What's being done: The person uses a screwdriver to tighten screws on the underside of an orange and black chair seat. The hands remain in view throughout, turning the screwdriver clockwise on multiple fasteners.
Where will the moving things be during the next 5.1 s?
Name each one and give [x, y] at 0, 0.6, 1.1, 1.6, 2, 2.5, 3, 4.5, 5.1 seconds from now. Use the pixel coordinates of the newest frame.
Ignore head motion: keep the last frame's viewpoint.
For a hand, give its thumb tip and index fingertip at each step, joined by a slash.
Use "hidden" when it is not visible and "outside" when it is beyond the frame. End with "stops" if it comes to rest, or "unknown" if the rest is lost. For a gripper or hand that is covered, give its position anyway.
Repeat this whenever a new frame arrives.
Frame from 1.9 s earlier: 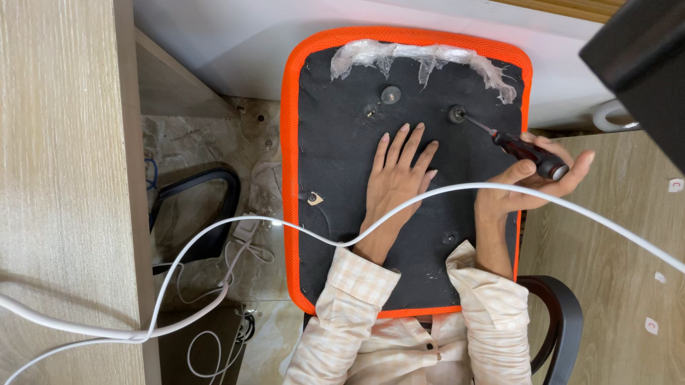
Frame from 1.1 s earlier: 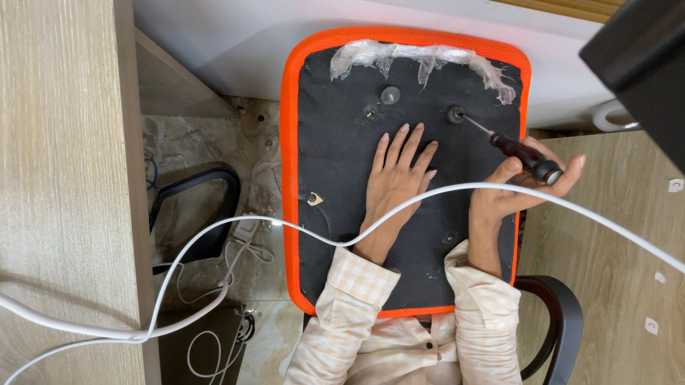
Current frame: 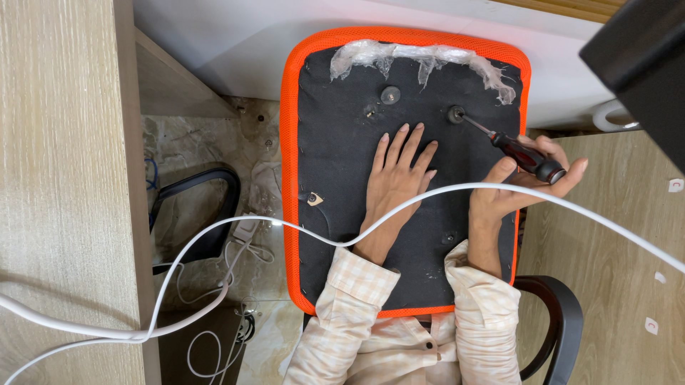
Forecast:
black and red screwdriver: [517, 150] [514, 154] [510, 154] [516, 151] [512, 149] [454, 126] [445, 131] [464, 136] [466, 137]
round rubber foot with screw: [390, 95] [390, 95] [390, 95] [390, 95] [390, 95] [390, 95] [374, 104] [357, 105] [375, 108]
left hand: [436, 171]/[434, 143] [436, 171]/[434, 143] [435, 172]/[435, 143] [435, 171]/[434, 143] [436, 171]/[434, 143] [430, 168]/[427, 138] [431, 168]/[428, 140] [368, 130]/[359, 104] [373, 128]/[376, 110]
right hand: [511, 160]/[587, 167] [520, 172]/[588, 164] [516, 166]/[587, 169] [522, 163]/[587, 162] [517, 162]/[567, 161] [461, 147]/[482, 147] [465, 154]/[480, 149] [505, 149]/[519, 133] [506, 149]/[519, 134]

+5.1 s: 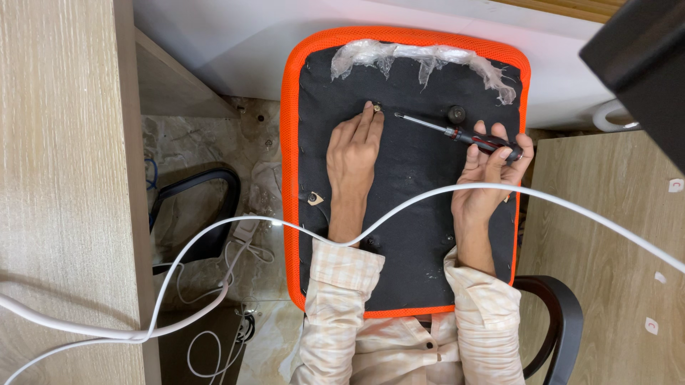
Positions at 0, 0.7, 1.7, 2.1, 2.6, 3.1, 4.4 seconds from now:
black and red screwdriver: [467, 137] [457, 141] [427, 121] [415, 114] [401, 110] [391, 119] [406, 121]
left hand: [373, 128]/[376, 110] [389, 134]/[385, 113] [380, 139]/[363, 103] [380, 139]/[365, 105] [383, 141]/[364, 105] [378, 140]/[366, 110] [377, 140]/[370, 122]
right hand: [507, 149]/[519, 134] [486, 154]/[509, 138] [434, 130]/[462, 108] [425, 126]/[452, 77] [400, 124]/[416, 94] [385, 124]/[398, 95] [396, 122]/[436, 106]

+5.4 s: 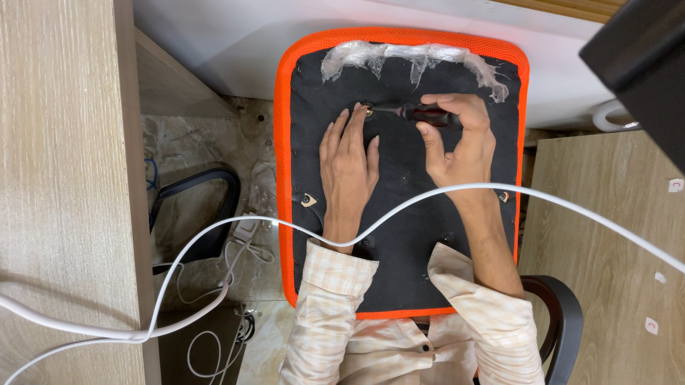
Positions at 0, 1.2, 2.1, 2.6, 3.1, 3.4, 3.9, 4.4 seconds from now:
black and red screwdriver: [417, 112] [398, 119] [407, 118] [406, 115] [405, 113] [402, 118] [409, 113] [413, 107]
right hand: [416, 119]/[446, 99] [397, 127]/[409, 109] [399, 123]/[425, 105] [398, 122]/[419, 99] [400, 120]/[416, 98] [404, 131]/[414, 106] [408, 128]/[429, 97] [415, 119]/[439, 89]

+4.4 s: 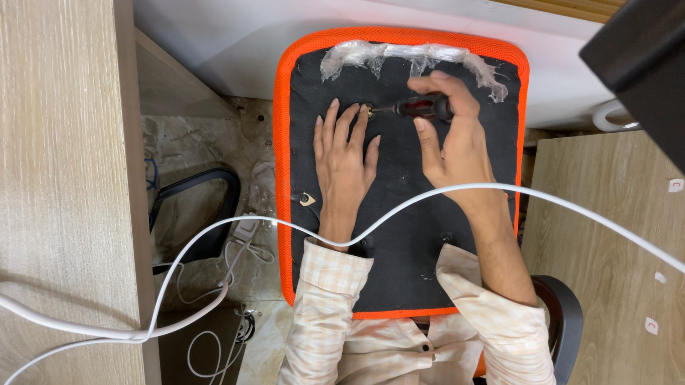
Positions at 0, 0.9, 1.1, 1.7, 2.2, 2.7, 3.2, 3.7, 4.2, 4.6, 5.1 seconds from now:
black and red screwdriver: [413, 107] [401, 110] [405, 107] [434, 125] [394, 120] [401, 113] [418, 117] [430, 135] [411, 131] [432, 125] [432, 132]
left hand: [377, 139]/[364, 111] [370, 140]/[371, 121] [372, 137]/[369, 112] [374, 141]/[370, 114] [388, 142]/[373, 117] [391, 145]/[372, 117] [386, 141]/[357, 115] [364, 154]/[322, 103] [371, 134]/[334, 102] [379, 139]/[357, 107] [382, 139]/[358, 107]
right hand: [415, 119]/[439, 89] [401, 119]/[417, 93] [406, 115]/[426, 84] [412, 130]/[420, 110] [393, 131]/[406, 129] [409, 127]/[416, 123] [417, 132]/[420, 122] [420, 145]/[417, 132] [407, 153]/[396, 137] [405, 135]/[430, 114] [403, 135]/[428, 118]

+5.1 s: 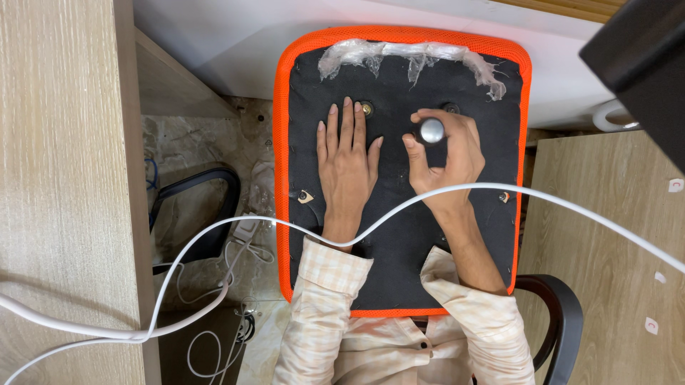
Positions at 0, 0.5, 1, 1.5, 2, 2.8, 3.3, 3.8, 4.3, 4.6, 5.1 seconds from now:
black and red screwdriver: [430, 130] [430, 148] [428, 150] [440, 133] [411, 122] [401, 103] [400, 101] [409, 94] [397, 105] [397, 113] [394, 111]
right hand: [402, 134]/[426, 117] [415, 147]/[438, 142] [416, 154]/[458, 166] [435, 143]/[495, 134] [405, 131]/[439, 113] [411, 114]/[418, 78] [404, 108]/[414, 70] [408, 96]/[432, 52] [399, 113]/[406, 88] [397, 112]/[417, 103] [390, 116]/[398, 90]

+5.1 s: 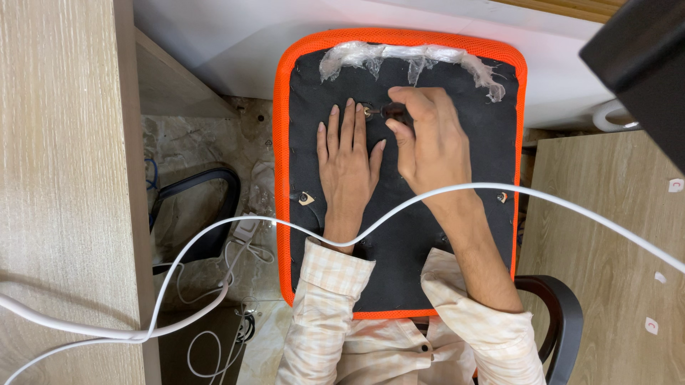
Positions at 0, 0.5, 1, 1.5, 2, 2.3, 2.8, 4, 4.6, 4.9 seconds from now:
black and red screwdriver: [394, 111] [412, 105] [400, 109] [416, 101] [396, 120] [401, 109] [401, 117] [398, 110] stops
left hand: [383, 141]/[357, 107] [383, 140]/[359, 107] [384, 141]/[359, 109] [379, 140]/[362, 115] [380, 142]/[358, 107] [377, 140]/[351, 107] [373, 140]/[360, 154] [374, 140]/[360, 153] [374, 140]/[360, 153] [376, 140]/[346, 115]
right hand: [389, 117]/[397, 91] [408, 109]/[430, 79] [392, 114]/[412, 82] [425, 111]/[446, 72] [388, 128]/[398, 98] [404, 124]/[416, 90] [395, 123]/[410, 99] [388, 116]/[410, 84] [397, 120]/[410, 93] [406, 121]/[417, 94]

